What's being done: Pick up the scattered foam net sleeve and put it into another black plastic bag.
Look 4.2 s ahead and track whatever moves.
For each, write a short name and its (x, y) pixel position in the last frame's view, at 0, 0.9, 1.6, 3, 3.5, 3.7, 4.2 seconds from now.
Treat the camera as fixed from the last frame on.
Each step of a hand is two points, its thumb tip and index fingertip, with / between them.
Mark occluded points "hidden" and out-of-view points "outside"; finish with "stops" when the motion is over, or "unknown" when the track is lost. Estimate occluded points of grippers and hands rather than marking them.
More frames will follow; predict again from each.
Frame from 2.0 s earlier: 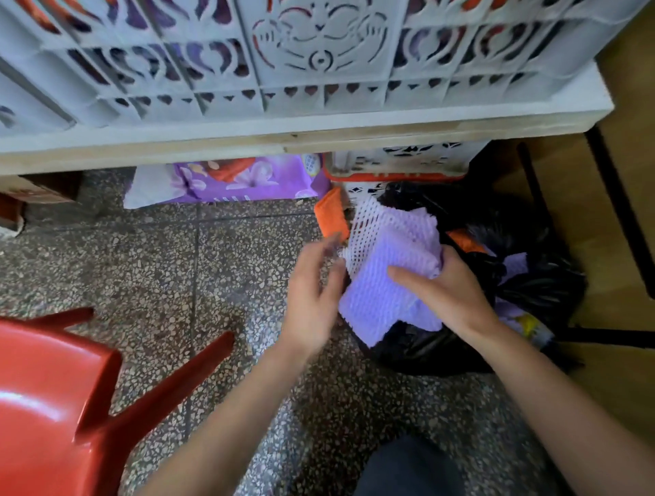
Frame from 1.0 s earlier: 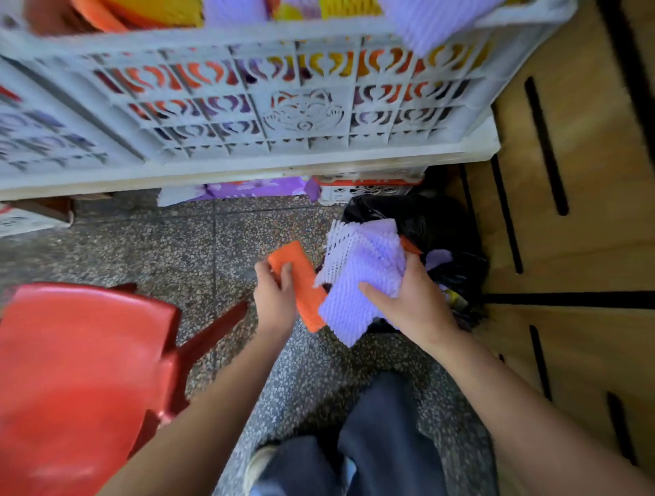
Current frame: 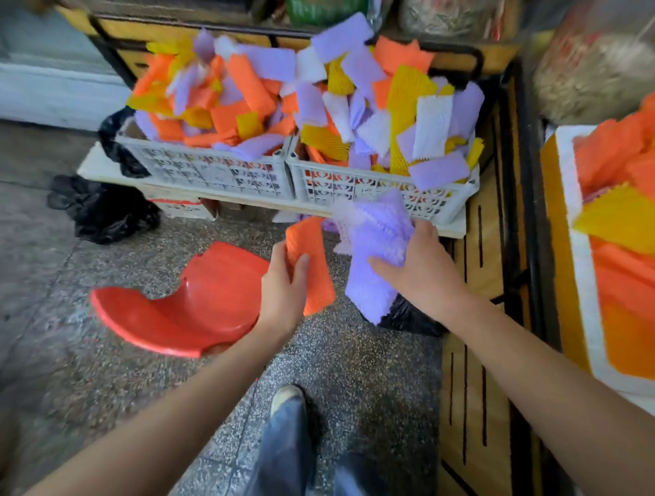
bunch of purple and white foam net sleeves: (376, 251) outside outside outside outside outside outside
orange foam net sleeve: (310, 264) outside outside outside outside outside outside
left hand: (304, 255)/(302, 254) outside outside outside outside outside outside
right hand: (370, 256)/(406, 228) outside outside outside outside outside outside

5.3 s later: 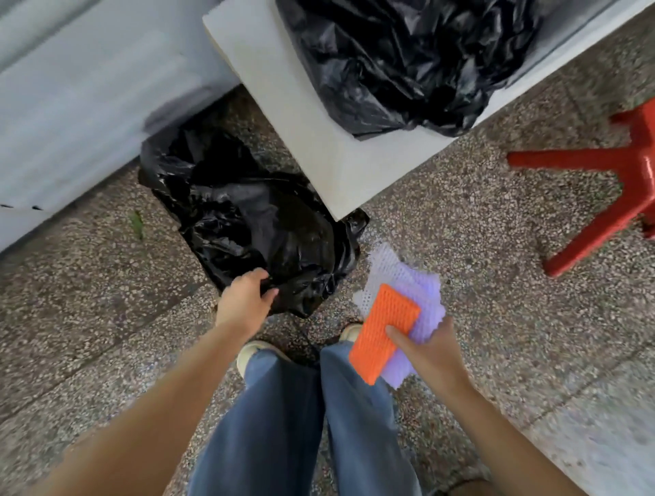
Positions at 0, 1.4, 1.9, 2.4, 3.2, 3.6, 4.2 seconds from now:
black plastic bag: (281, 240) (364, 343) (635, 315) hidden outside hidden hidden

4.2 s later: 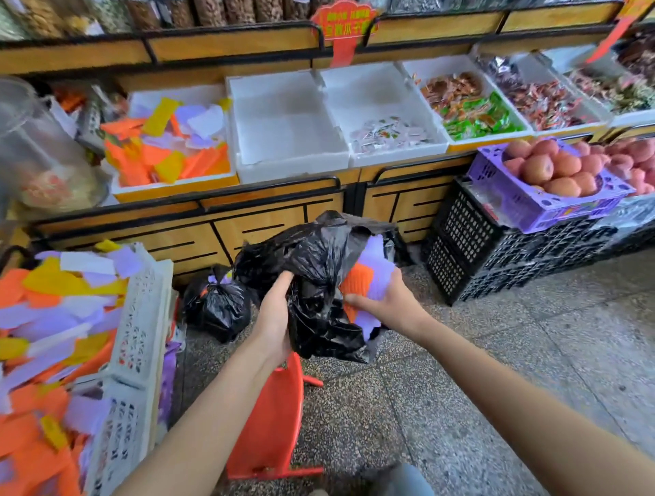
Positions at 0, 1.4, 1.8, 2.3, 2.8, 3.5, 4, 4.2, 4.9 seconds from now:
bunch of purple and white foam net sleeves: (376, 274) (376, 79) (309, 123) (284, 129) (286, 113) stops
orange foam net sleeve: (355, 286) (366, 114) (317, 150) (285, 146) (276, 127) stops
black plastic bag: (317, 286) (354, 106) (303, 123) (290, 132) (289, 130) (290, 117) (285, 114) stops
left hand: (298, 266)/(336, 280) (326, 106)/(326, 109) (277, 125)/(276, 129) (257, 124)/(257, 127) (259, 112)/(265, 108) (251, 120)/(251, 120) (181, 135)/(177, 131) (163, 131)/(151, 122) (148, 113)/(148, 113)
right hand: (347, 300)/(383, 271) (371, 106)/(391, 78) (315, 136)/(319, 120) (290, 140)/(293, 132) (298, 117)/(307, 127) (321, 105)/(319, 99) (235, 122)/(228, 115) (208, 140)/(210, 129) (205, 117)/(205, 118)

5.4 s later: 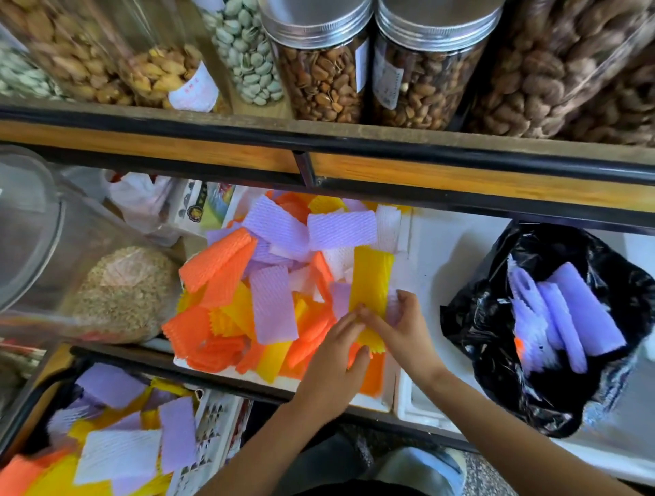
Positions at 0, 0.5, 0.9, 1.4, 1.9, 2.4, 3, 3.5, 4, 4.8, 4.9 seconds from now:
black plastic bag: (553, 327) (553, 327) (553, 327) (553, 327) (553, 327) (541, 317) (500, 335) (480, 343) (546, 327) (553, 329) (553, 329)
yellow foam net sleeve: (370, 291) (395, 273) (391, 278) (626, 329) outside (531, 311) (526, 342) stops
pale lilac foam net sleeve: (348, 299) (416, 271) (414, 278) (463, 283) (513, 288) (574, 294) (505, 335) (574, 372) stops
purple foam net sleeve: (273, 304) (273, 296) (301, 279) (556, 289) (630, 336) (584, 303) hidden hidden hidden (568, 353) (568, 353)
left hand: (366, 345)/(374, 311) (276, 320)/(257, 295) (303, 305)/(294, 287) (531, 358)/(543, 315) (598, 348)/(604, 334) (509, 317)/(509, 312) (443, 316)/(455, 307) (446, 336)/(460, 341) (507, 317)/(520, 314) (204, 323)/(200, 300) (209, 310)/(194, 285)
right hand: (363, 309)/(382, 296) (394, 284)/(416, 266) (388, 292)/(410, 276) (543, 325)/(553, 356) (641, 345)/outside (550, 340)/(553, 299) (504, 353)/(486, 340) (558, 292)/(563, 293) outside (343, 312)/(359, 274) (333, 304)/(350, 267)

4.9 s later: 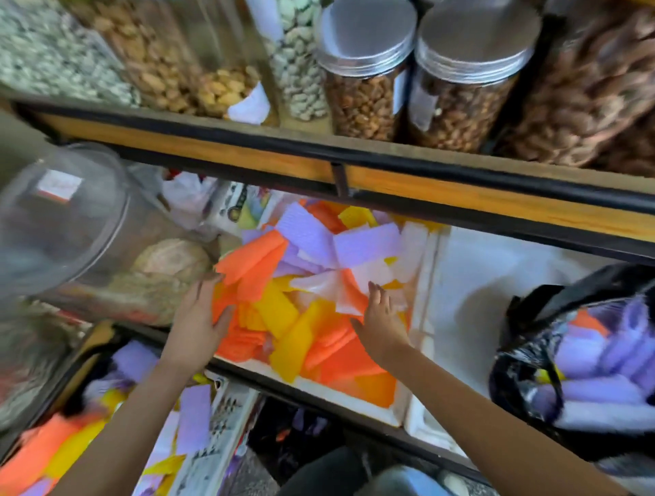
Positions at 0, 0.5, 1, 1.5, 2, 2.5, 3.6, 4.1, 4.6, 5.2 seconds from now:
black plastic bag: (583, 368) (583, 368) (583, 368) (583, 368) (583, 368) (583, 368) (605, 378) (587, 380) (564, 367) (545, 365)
pair of orange foam net sleeves: (252, 263) (259, 252) (294, 247) (289, 300) (315, 306) (305, 269) outside (573, 340) (568, 344) (579, 340)
orange foam net sleeve: (354, 289) (348, 285) (334, 260) (321, 303) (341, 301) (328, 288) outside (585, 354) (587, 362) (602, 345)
orange foam net sleeve: (223, 302) (223, 302) (223, 302) (223, 302) (234, 322) (301, 302) outside (565, 354) (546, 346) (548, 348)
left hand: (238, 302)/(227, 278) (264, 275)/(239, 242) (295, 270)/(286, 247) (271, 322)/(264, 286) (235, 327)/(227, 316) (304, 313)/(298, 281) (573, 335)/(580, 343) (522, 316)/(543, 327) (512, 288)/(510, 297) (290, 351)/(273, 333)
right hand: (353, 311)/(372, 278) (358, 293)/(336, 268) (332, 277)/(333, 258) (301, 308)/(313, 285) (324, 310)/(339, 285) (304, 299)/(324, 277) outside (605, 368)/(585, 341) (608, 345)/(588, 331) (355, 364)/(355, 310)

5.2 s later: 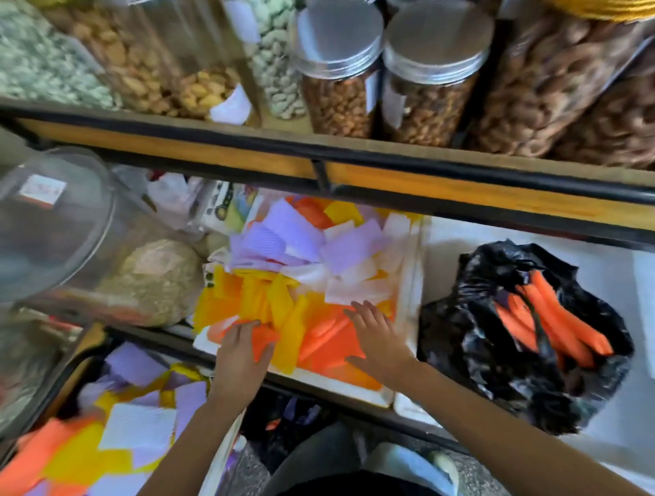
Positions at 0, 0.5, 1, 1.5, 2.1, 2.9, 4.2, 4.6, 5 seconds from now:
black plastic bag: (527, 335) (527, 335) (527, 335) (527, 335) (527, 335) (513, 339) (558, 350) (588, 354) (588, 354)
bunch of orange foam net sleeves: (330, 343) (323, 339) (352, 289) (569, 276) outside (497, 308) (612, 359) stops
long yellow foam net sleeve: (292, 333) (292, 333) (303, 271) (549, 209) (649, 282) hidden (549, 390) stops
orange foam net sleeve: (258, 339) (246, 331) (264, 309) (467, 245) (586, 297) (464, 310) (546, 356) stops
left hand: (281, 342)/(264, 327) (273, 343)/(270, 325) (281, 299)/(277, 284) (475, 309)/(483, 263) (622, 338)/(633, 320) (452, 268)/(458, 280) (548, 316)/(531, 293) (432, 316)/(438, 292) (272, 328)/(265, 305)
right hand: (344, 351)/(343, 300) (346, 344)/(329, 320) (348, 307)/(369, 286) (519, 307)/(556, 275) (626, 326)/outside (477, 338)/(471, 298) outside (535, 365)/(536, 342) (361, 366)/(363, 335)

